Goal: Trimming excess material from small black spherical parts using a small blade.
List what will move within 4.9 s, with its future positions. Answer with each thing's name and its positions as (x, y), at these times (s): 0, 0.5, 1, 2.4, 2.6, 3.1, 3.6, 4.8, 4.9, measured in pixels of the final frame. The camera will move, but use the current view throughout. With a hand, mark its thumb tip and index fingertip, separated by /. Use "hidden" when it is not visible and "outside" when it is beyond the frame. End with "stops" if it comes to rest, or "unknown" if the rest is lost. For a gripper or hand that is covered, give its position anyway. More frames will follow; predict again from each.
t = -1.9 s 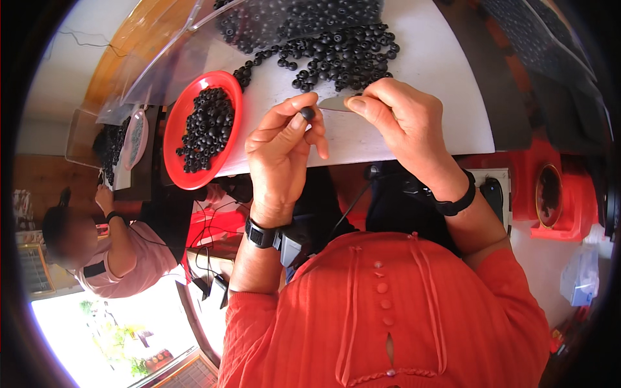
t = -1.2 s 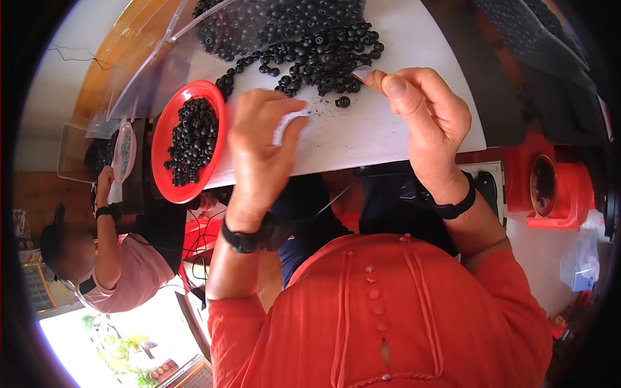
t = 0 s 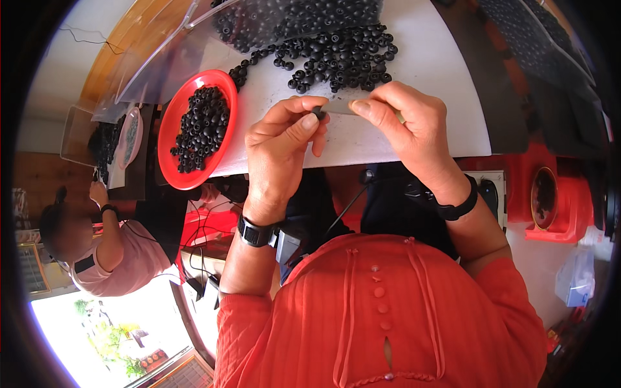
small knife: (347, 107) (344, 106) (343, 110) (361, 101) (360, 101) (357, 101) (347, 104) (346, 109) (344, 109)
black plastic bead: hidden hidden hidden (299, 91) (291, 99) (288, 95) (305, 110) (320, 116) (320, 116)
left hand: (310, 116)/(318, 98) (311, 117)/(320, 96) (313, 117)/(323, 98) (299, 96)/(296, 87) (284, 104)/(287, 93) (285, 99)/(286, 90) (298, 111)/(308, 97) (307, 117)/(320, 96) (309, 116)/(322, 97)
right hand: (354, 106)/(371, 113) (354, 103)/(366, 108) (351, 107)/(371, 113) (373, 97)/(384, 104) (371, 98)/(383, 104) (368, 97)/(379, 103) (359, 100)/(373, 108) (354, 105)/(376, 114) (353, 106)/(377, 115)

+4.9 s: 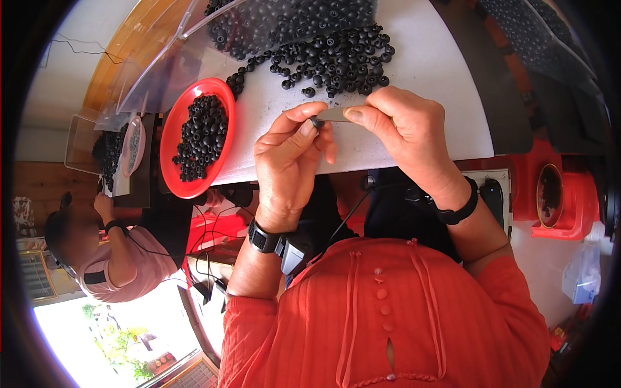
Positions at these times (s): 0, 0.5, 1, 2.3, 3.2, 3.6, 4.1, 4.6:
small knife: (342, 114) (350, 110) (359, 103) (345, 113) (343, 116) (344, 118) (359, 105) (370, 104)
black plastic bead: (317, 122) (277, 126) hidden hidden hidden hidden hidden hidden
black plastic bead: (309, 91) (309, 91) (309, 91) (314, 122) (317, 125) (317, 124) (274, 124) hidden
left hand: (306, 123)/(319, 103) (265, 130)/(270, 109) (236, 120)/(232, 107) (308, 126)/(317, 105) (307, 126)/(319, 107) (308, 125)/(320, 105) (269, 132)/(271, 110) (240, 118)/(238, 108)
right hand: (350, 112)/(375, 119) (360, 107)/(376, 112) (368, 100)/(381, 106) (357, 108)/(371, 114) (352, 112)/(375, 119) (353, 112)/(376, 119) (370, 108)/(381, 109) (380, 106)/(387, 101)

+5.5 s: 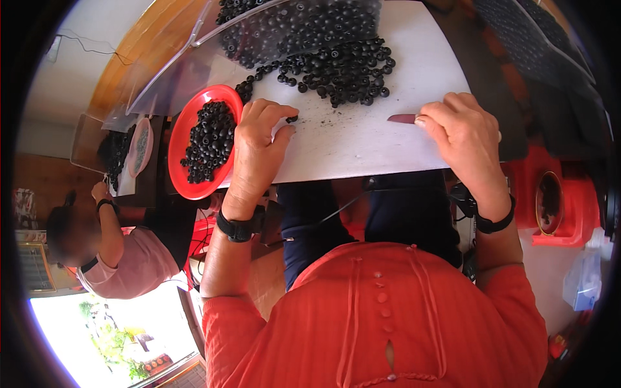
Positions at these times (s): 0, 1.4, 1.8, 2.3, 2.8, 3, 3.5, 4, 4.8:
small knife: (412, 119) (355, 112) (351, 118) (350, 120) (350, 122) (350, 125) (366, 113) (379, 97) (356, 115)
black plastic bead: (291, 118) (302, 120) (325, 127) (325, 128) (326, 131) (323, 130) hidden hidden hidden
left hand: (286, 127)/(290, 115) (302, 125)/(306, 112) (314, 129)/(326, 114) (313, 128)/(326, 108) (316, 131)/(328, 112) (317, 129)/(331, 110) (208, 141)/(205, 126) (318, 111)/(316, 103) (308, 140)/(307, 127)
right hand: (424, 116)/(431, 116) (363, 113)/(376, 115) (356, 121)/(373, 120) (357, 123)/(377, 122) (356, 127)/(378, 128) (357, 126)/(377, 128) (375, 114)/(382, 116) (388, 104)/(392, 104) (368, 117)/(379, 117)

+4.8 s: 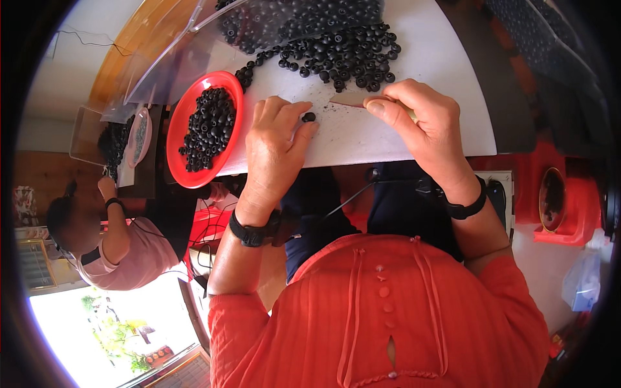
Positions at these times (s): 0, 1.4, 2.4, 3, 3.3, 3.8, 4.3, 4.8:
small knife: (360, 100) (357, 109) (357, 108) (357, 109) (357, 110) (353, 112) (379, 91) (387, 89)
black plastic bead: (309, 117) (328, 117) (326, 116) (326, 117) (327, 118) (320, 118) hidden hidden
left hand: (309, 126)/(308, 112) (321, 119)/(333, 94) (323, 121)/(332, 97) (321, 120)/(329, 98) (320, 119)/(331, 101) (318, 122)/(327, 102) (209, 125)/(205, 110) (344, 90)/(338, 82)
right hand: (372, 102)/(383, 102) (364, 109)/(389, 115) (365, 107)/(386, 112) (363, 109)/(391, 118) (362, 111)/(393, 120) (360, 110)/(383, 116) (386, 95)/(393, 97) (399, 91)/(400, 94)

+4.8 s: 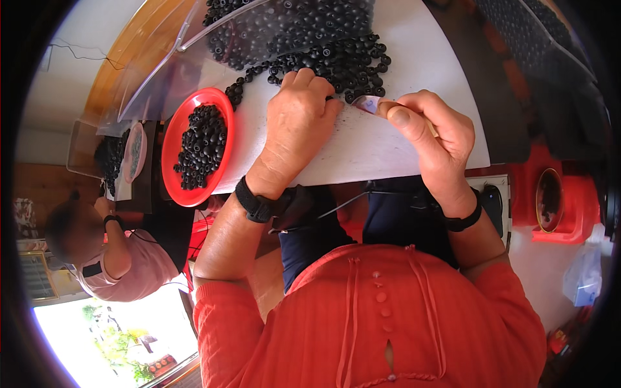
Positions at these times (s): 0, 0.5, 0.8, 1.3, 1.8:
small knife: (376, 106) (359, 114) (350, 120) stops
black plastic bead: (330, 98) (301, 132) (306, 130) (306, 123) (315, 130)
left hand: (335, 105)/(329, 96) (306, 143)/(299, 128) (302, 140)/(294, 126) (308, 132)/(311, 119) (305, 135)/(315, 116)
right hand: (389, 109)/(390, 110) (371, 114)/(378, 115) (361, 120)/(371, 122) (360, 119)/(375, 123) (357, 121)/(376, 127)

